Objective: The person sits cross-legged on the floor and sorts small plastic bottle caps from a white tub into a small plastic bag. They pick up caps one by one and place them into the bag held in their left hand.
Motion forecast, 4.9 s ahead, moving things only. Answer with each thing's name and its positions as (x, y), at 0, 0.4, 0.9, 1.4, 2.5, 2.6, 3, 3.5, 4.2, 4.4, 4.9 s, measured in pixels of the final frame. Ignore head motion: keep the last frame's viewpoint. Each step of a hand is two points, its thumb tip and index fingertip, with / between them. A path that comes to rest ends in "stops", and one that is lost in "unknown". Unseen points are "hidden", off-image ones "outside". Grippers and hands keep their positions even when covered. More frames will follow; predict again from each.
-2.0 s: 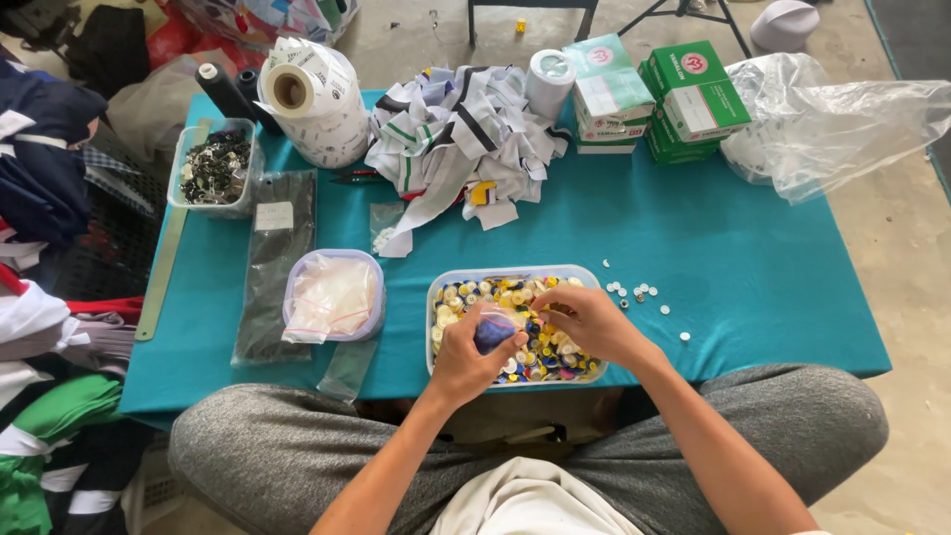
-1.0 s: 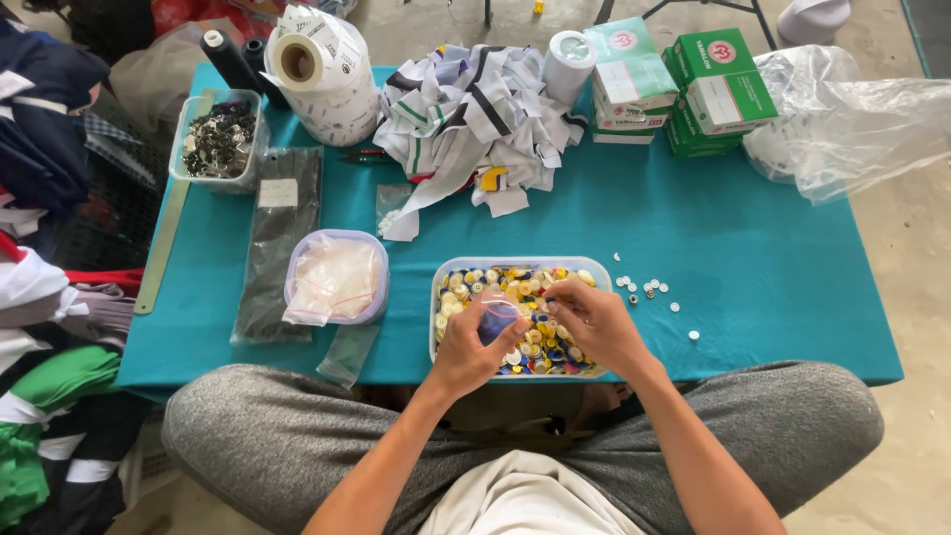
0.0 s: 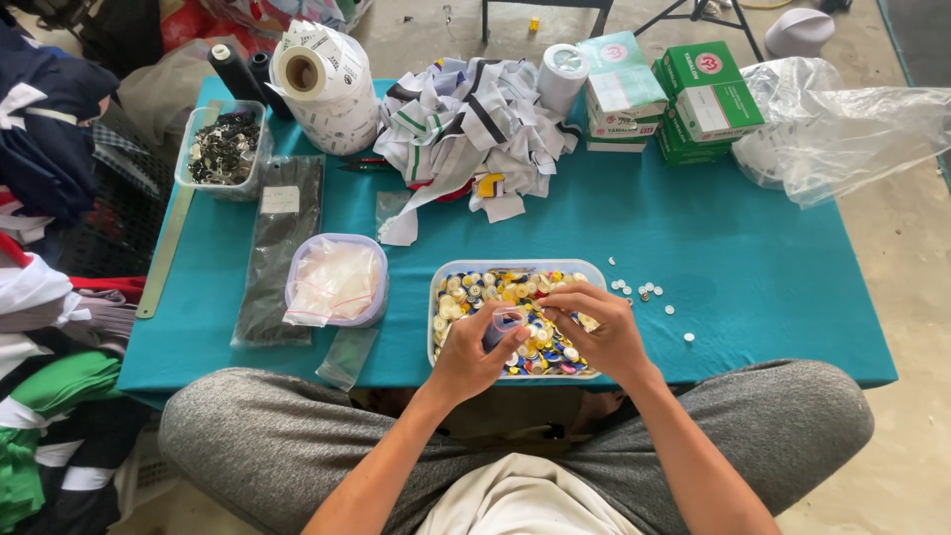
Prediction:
small clear zip bag of blue caps: (505, 327) (511, 337) (493, 315) (490, 311) (505, 324) (507, 327) stops
left hand: (528, 329)/(521, 322) (545, 346)/(533, 333) (524, 318)/(509, 318) (513, 312)/(508, 296) (535, 332)/(516, 319) (538, 335)/(521, 323) (541, 349)/(530, 329) (529, 341)/(523, 335) (525, 334)/(537, 331) (531, 334)/(539, 321) (536, 353)/(526, 330)
right hand: (543, 312)/(536, 305) (535, 326)/(525, 323) (525, 331)/(517, 321) (544, 308)/(536, 294) (541, 313)/(536, 298) (536, 316)/(530, 305) (527, 337)/(522, 324) (533, 335)/(517, 322) stops

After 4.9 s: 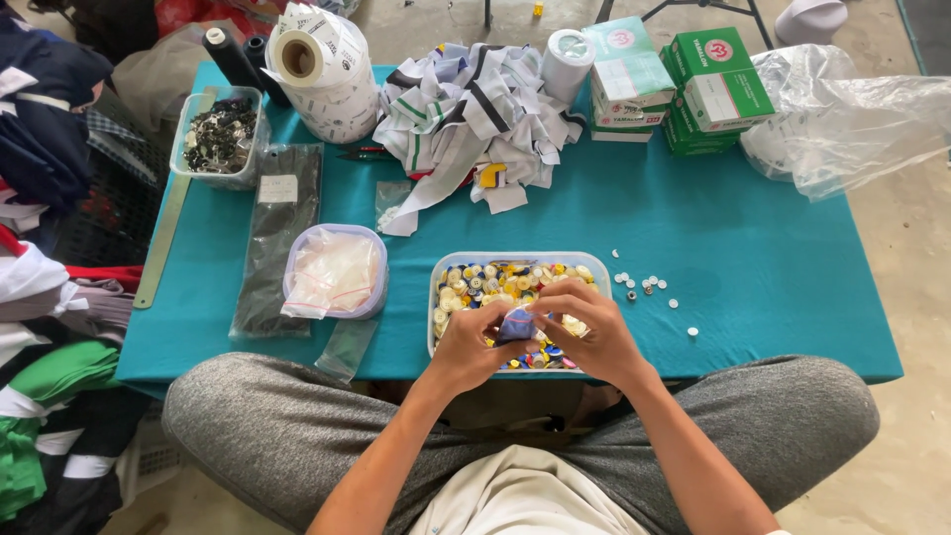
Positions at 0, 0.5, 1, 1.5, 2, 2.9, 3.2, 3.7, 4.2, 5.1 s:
small clear zip bag of blue caps: (514, 324) (511, 314) (481, 299) (489, 306) (499, 313) (497, 308) (490, 304) (492, 307) (492, 308) (506, 328)
left hand: (539, 346)/(529, 322) (535, 337)/(522, 309) (502, 307)/(497, 291) (508, 314)/(500, 297) (518, 325)/(505, 312) (513, 312)/(511, 309) (511, 310)/(504, 309) (512, 309)/(505, 312) (513, 311)/(501, 321) (532, 335)/(521, 326)
right hand: (537, 322)/(526, 310) (553, 301)/(542, 279) (517, 335)/(514, 331) (510, 344)/(511, 337) (536, 307)/(530, 302) (545, 323)/(537, 305) (539, 319)/(532, 309) (547, 287)/(540, 280) (553, 309)/(549, 306) (532, 319)/(524, 317)

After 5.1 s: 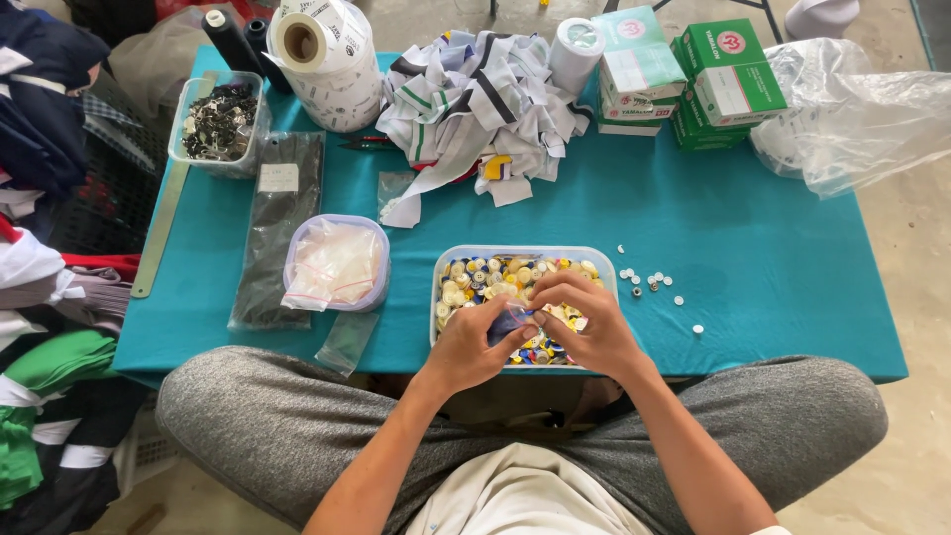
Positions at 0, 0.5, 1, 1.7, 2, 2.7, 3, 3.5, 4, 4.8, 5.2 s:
small clear zip bag of blue caps: (510, 321) (492, 295) (480, 291) (484, 290) (485, 291) (487, 301) (492, 306) (511, 317) (494, 302) (513, 319) (509, 297)
left hand: (536, 328)/(524, 320) (512, 304)/(500, 279) (499, 296)/(493, 289) (502, 295)/(493, 295) (503, 295)/(495, 293) (519, 301)/(500, 281) (523, 308)/(510, 302) (540, 324)/(526, 308) (526, 308)/(510, 297) (546, 329)/(533, 313) (526, 309)/(522, 293)
right hand: (535, 312)/(528, 310) (551, 347)/(539, 310) (545, 304)/(535, 286) (549, 295)/(540, 273) (542, 293)/(540, 280) (553, 286)/(542, 274) (557, 291)/(541, 278) (553, 306)/(522, 287) (560, 307)/(542, 311) (533, 308)/(511, 274) (559, 297)/(532, 265)

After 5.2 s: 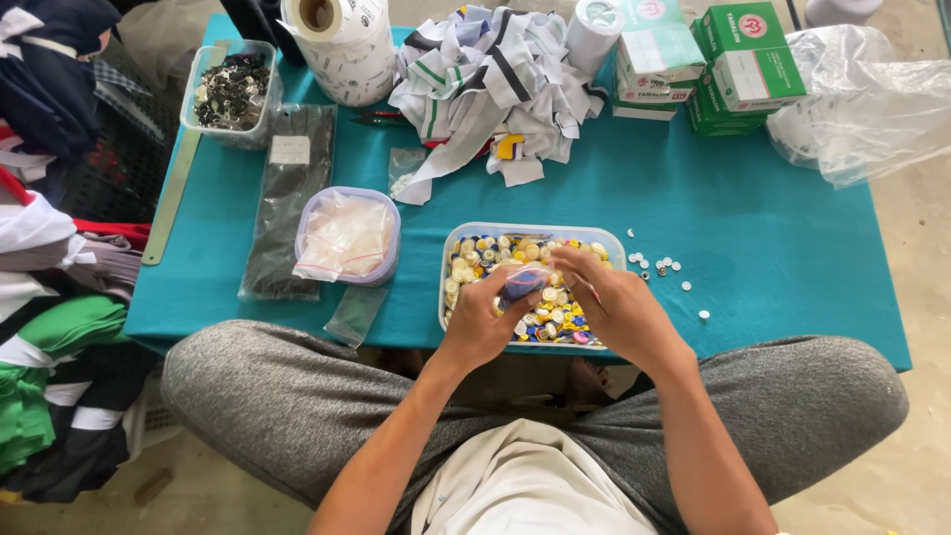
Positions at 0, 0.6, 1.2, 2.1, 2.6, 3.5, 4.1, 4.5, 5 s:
small clear zip bag of blue caps: (523, 282) (510, 276) (511, 279) (520, 298) (511, 291) (501, 291) (507, 294) (515, 300) (517, 284)
left hand: (541, 296)/(537, 279) (532, 293)/(516, 280) (528, 297)/(515, 288) (546, 306)/(525, 304) (535, 300)/(521, 304) (534, 293)/(512, 290) (544, 297)/(519, 292) (548, 310)/(527, 298) (537, 301)/(522, 281)
right hand: (575, 284)/(548, 250) (549, 295)/(542, 283) (568, 278)/(555, 263) (550, 289)/(544, 276) (558, 278)/(543, 266) (567, 290)/(549, 278) (566, 278)/(553, 260) (542, 293)/(533, 283) (576, 267)/(558, 255)

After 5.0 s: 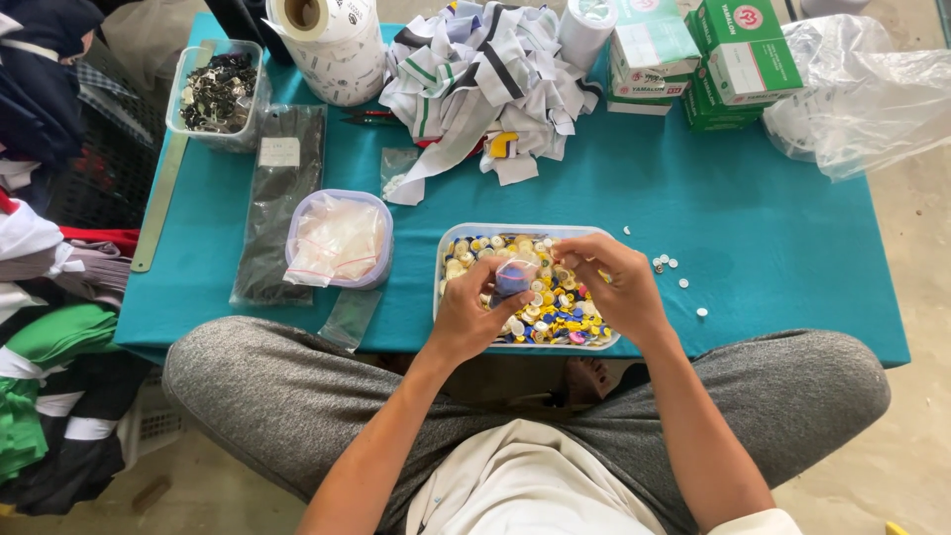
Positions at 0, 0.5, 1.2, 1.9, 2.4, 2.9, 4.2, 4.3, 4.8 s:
small clear zip bag of blue caps: (513, 278) (515, 295) (513, 298) (514, 296) (516, 298) (516, 296) (531, 291) stops
left hand: (533, 295)/(518, 276) (537, 302)/(533, 289) (531, 312)/(530, 295) (531, 309)/(537, 266) (533, 311)/(540, 268) (528, 307)/(536, 266) (533, 312)/(539, 269) (530, 307)/(535, 266) (525, 302)/(532, 255)
right hand: (572, 260)/(554, 248) (558, 283)/(532, 290) (565, 295)/(542, 303) (556, 309)/(535, 304) (544, 315)/(539, 305) (544, 308)/(535, 295) (552, 307)/(552, 292) (544, 296)/(549, 285) (548, 283)/(551, 279)

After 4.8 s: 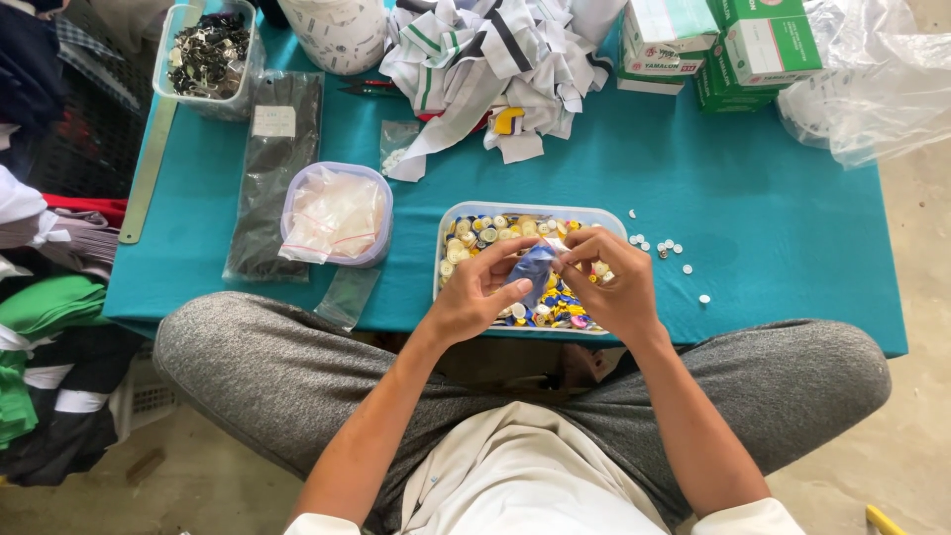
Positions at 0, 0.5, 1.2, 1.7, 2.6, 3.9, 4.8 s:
small clear zip bag of blue caps: (535, 269) (534, 274) (537, 266) (539, 272) (538, 276) (528, 277) (486, 253)
left hand: (532, 284)/(540, 235) (523, 287)/(542, 235) (530, 288)/(541, 243) (538, 295)/(543, 240) (533, 299)/(544, 245) (551, 292)/(535, 291) (516, 250)/(506, 247)
right hand: (555, 264)/(560, 261) (558, 275)/(567, 254) (570, 262)/(560, 247) (557, 262)/(561, 243) (553, 262)/(557, 248) (553, 271)/(545, 269) (521, 275)/(517, 269)

